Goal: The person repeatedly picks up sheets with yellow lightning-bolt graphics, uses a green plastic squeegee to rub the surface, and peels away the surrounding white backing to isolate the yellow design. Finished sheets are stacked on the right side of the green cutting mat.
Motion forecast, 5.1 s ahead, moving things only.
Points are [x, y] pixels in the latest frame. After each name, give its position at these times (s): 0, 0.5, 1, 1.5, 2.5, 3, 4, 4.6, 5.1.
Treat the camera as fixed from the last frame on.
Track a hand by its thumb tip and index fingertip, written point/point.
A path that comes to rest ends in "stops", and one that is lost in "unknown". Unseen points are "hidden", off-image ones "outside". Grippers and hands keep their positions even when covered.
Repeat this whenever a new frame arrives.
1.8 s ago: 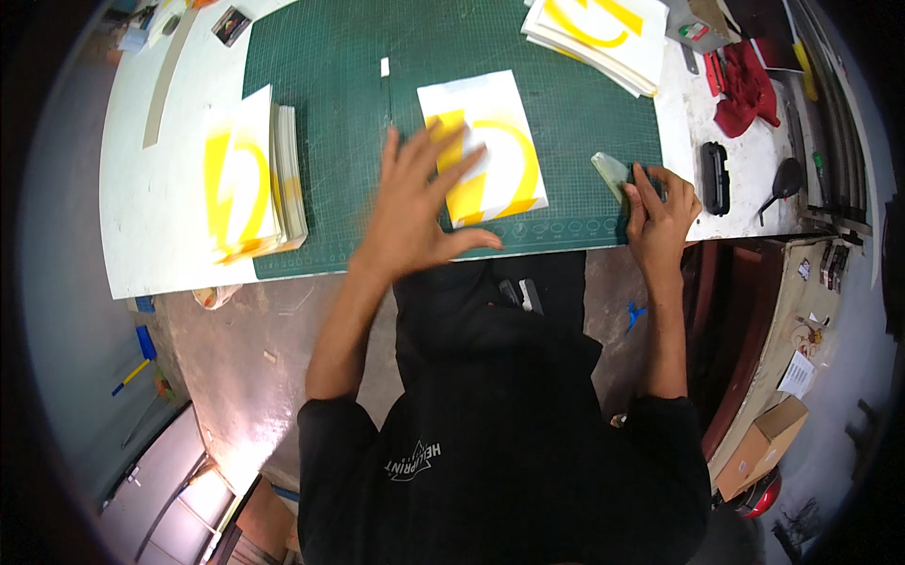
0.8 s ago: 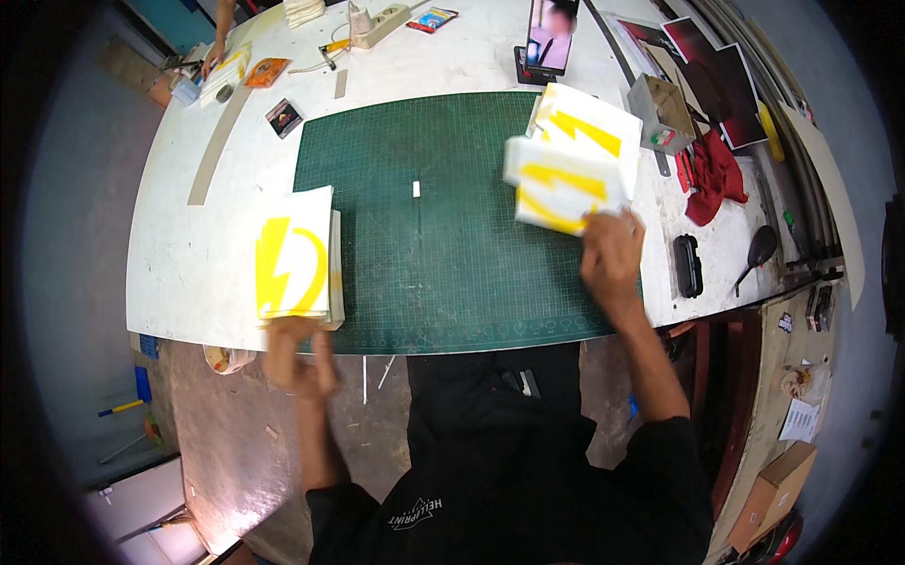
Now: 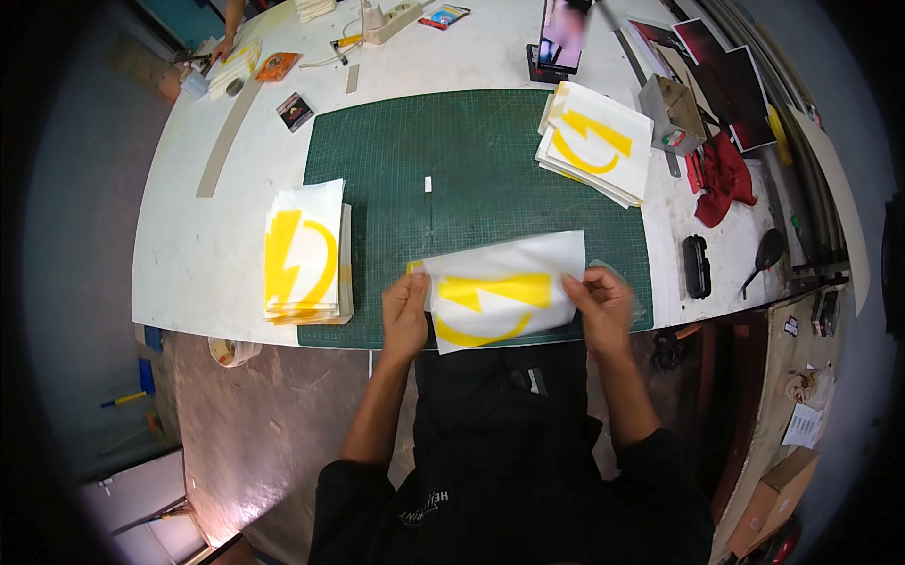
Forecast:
white sheet with yellow lightning bolt: [502, 290] [499, 294] [503, 281] [498, 247] [494, 267] [496, 258] [501, 258] [495, 270] [494, 280]
left hand: [420, 274]/[439, 273] [434, 284]/[405, 257] [449, 264]/[463, 247] [464, 288]/[437, 248] [488, 355]/[483, 309] [494, 309]/[485, 273] [496, 322]/[468, 209] [460, 296]/[464, 277] [469, 335]/[470, 315]
right hand: [566, 278]/[569, 280] [553, 281]/[535, 275] [568, 299]/[545, 265] [536, 269]/[544, 252] [541, 338]/[546, 310] [561, 195]/[557, 181] [541, 247]/[548, 210] [542, 291]/[527, 274] [530, 331]/[524, 312]

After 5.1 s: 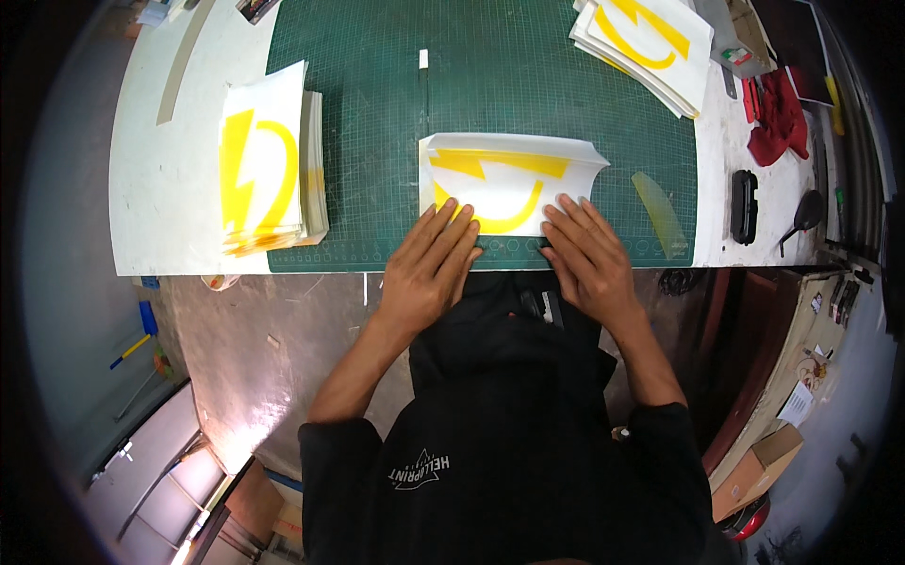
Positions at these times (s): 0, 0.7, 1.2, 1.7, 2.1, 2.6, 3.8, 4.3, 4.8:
white sheet with yellow lightning bolt: [509, 184] [506, 185] [510, 185] [503, 184] [505, 185] [512, 182] [535, 184] [508, 169] [509, 162]
green plastic squeegee: [659, 213] [659, 213] [659, 213] [659, 213] [659, 213] [534, 164] [463, 268] [527, 286] [521, 230]
left hand: [473, 251]/[475, 227] [463, 253]/[464, 226] [482, 234]/[468, 211] [488, 224]/[474, 151] [487, 218]/[470, 144] [499, 219]/[465, 146] [535, 141]/[546, 142] [506, 190]/[500, 143] [508, 231]/[516, 161]
right hand: [549, 250]/[544, 227] [540, 250]/[539, 226] [561, 236]/[570, 215] [555, 185]/[547, 148] [571, 190]/[588, 148] [548, 194]/[550, 167] [493, 279]/[479, 267] [545, 298]/[540, 286] [552, 237]/[532, 218]

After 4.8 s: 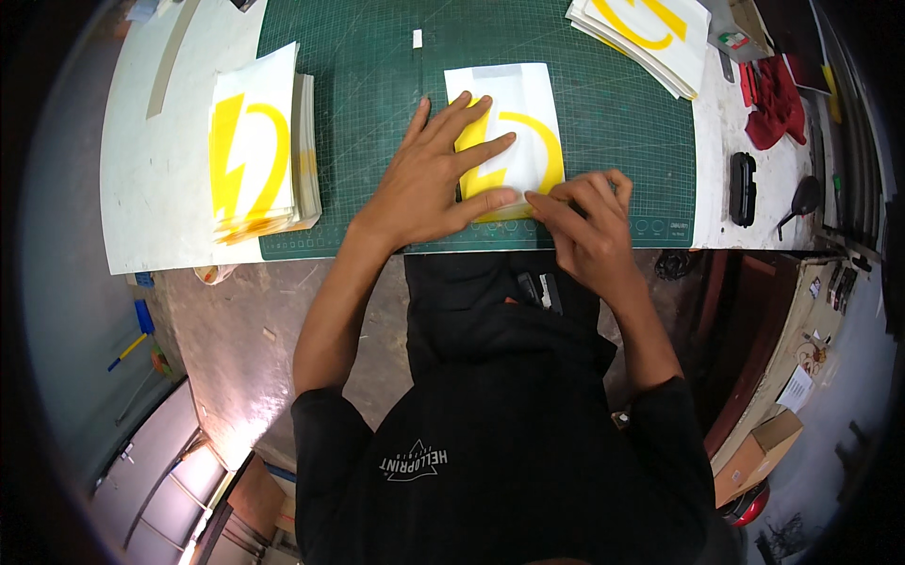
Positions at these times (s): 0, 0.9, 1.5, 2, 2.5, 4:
white sheet with yellow lightning bolt: [505, 141] [376, 51] [260, 147] [243, 145] stops
white sheet with yellow lightning bolt: [645, 30] [647, 4] [645, 2] [462, 165] [510, 173] [498, 127]
green plastic squeegee: [520, 208] [664, 195] stops
left hand: [505, 211]/[512, 141] [295, 131]/[296, 122] [274, 228]/[262, 215] [391, 169]/[411, 152] [407, 160]/[420, 164] [483, 198]/[490, 163]
right hand: [550, 217]/[530, 198] [654, 73]/[655, 49] [674, 90]/[669, 73] [534, 236]/[543, 197] [602, 178]/[603, 174] [563, 149]/[589, 110]

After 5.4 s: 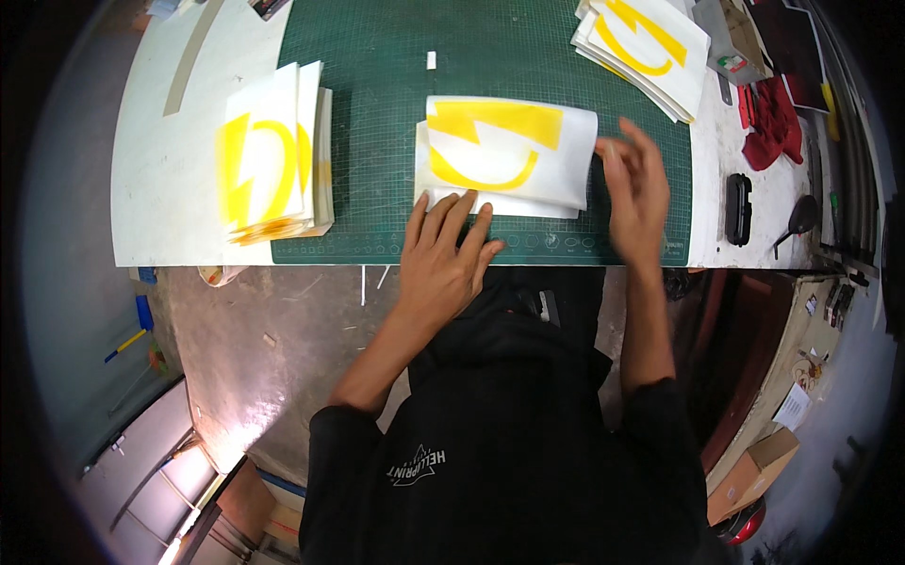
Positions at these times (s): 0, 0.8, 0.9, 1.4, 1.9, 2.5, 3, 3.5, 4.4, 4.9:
white sheet with yellow lightning bolt: [506, 158] [519, 142] [519, 143] [521, 147] [513, 148] [516, 166] stops
left hand: [493, 246]/[488, 211] [507, 207]/[474, 119] [506, 210]/[472, 106] [497, 225]/[474, 82] [471, 196]/[475, 153] [480, 236]/[485, 198] [481, 235]/[480, 200] [479, 233]/[482, 198] [487, 209]/[487, 191] [451, 205]/[454, 186]
right hand: [605, 157]/[617, 123] [565, 152]/[581, 123] [524, 159]/[522, 125] [580, 140]/[595, 99] [560, 191]/[554, 158] [551, 231]/[549, 204] [552, 231]/[549, 204] [553, 231]/[549, 206] [548, 222]/[549, 207] [499, 211]/[493, 190]

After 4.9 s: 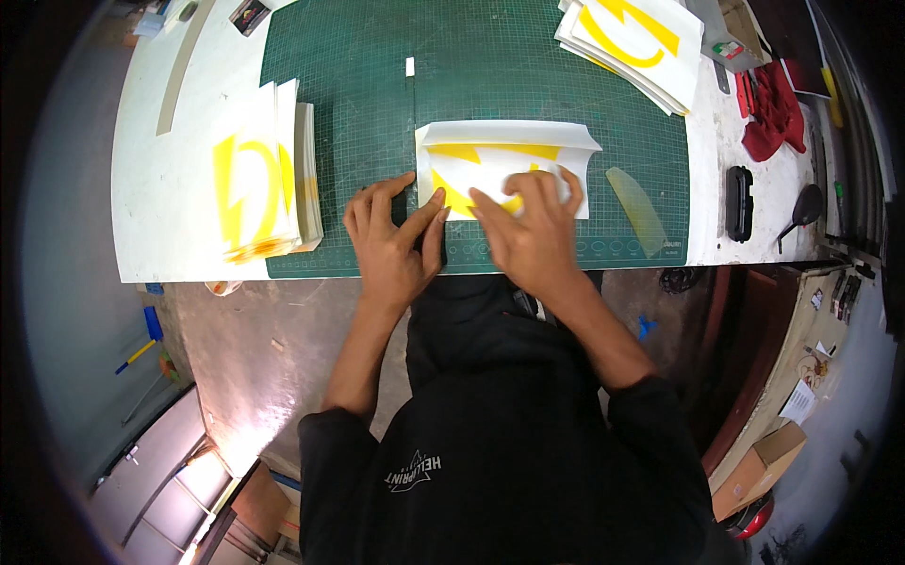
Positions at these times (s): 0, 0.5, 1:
left hand: [438, 214]/[440, 194] [463, 233]/[489, 201] [499, 212]/[501, 179]
right hand: [487, 217]/[479, 196] [584, 215]/[583, 191] [495, 127]/[492, 106]

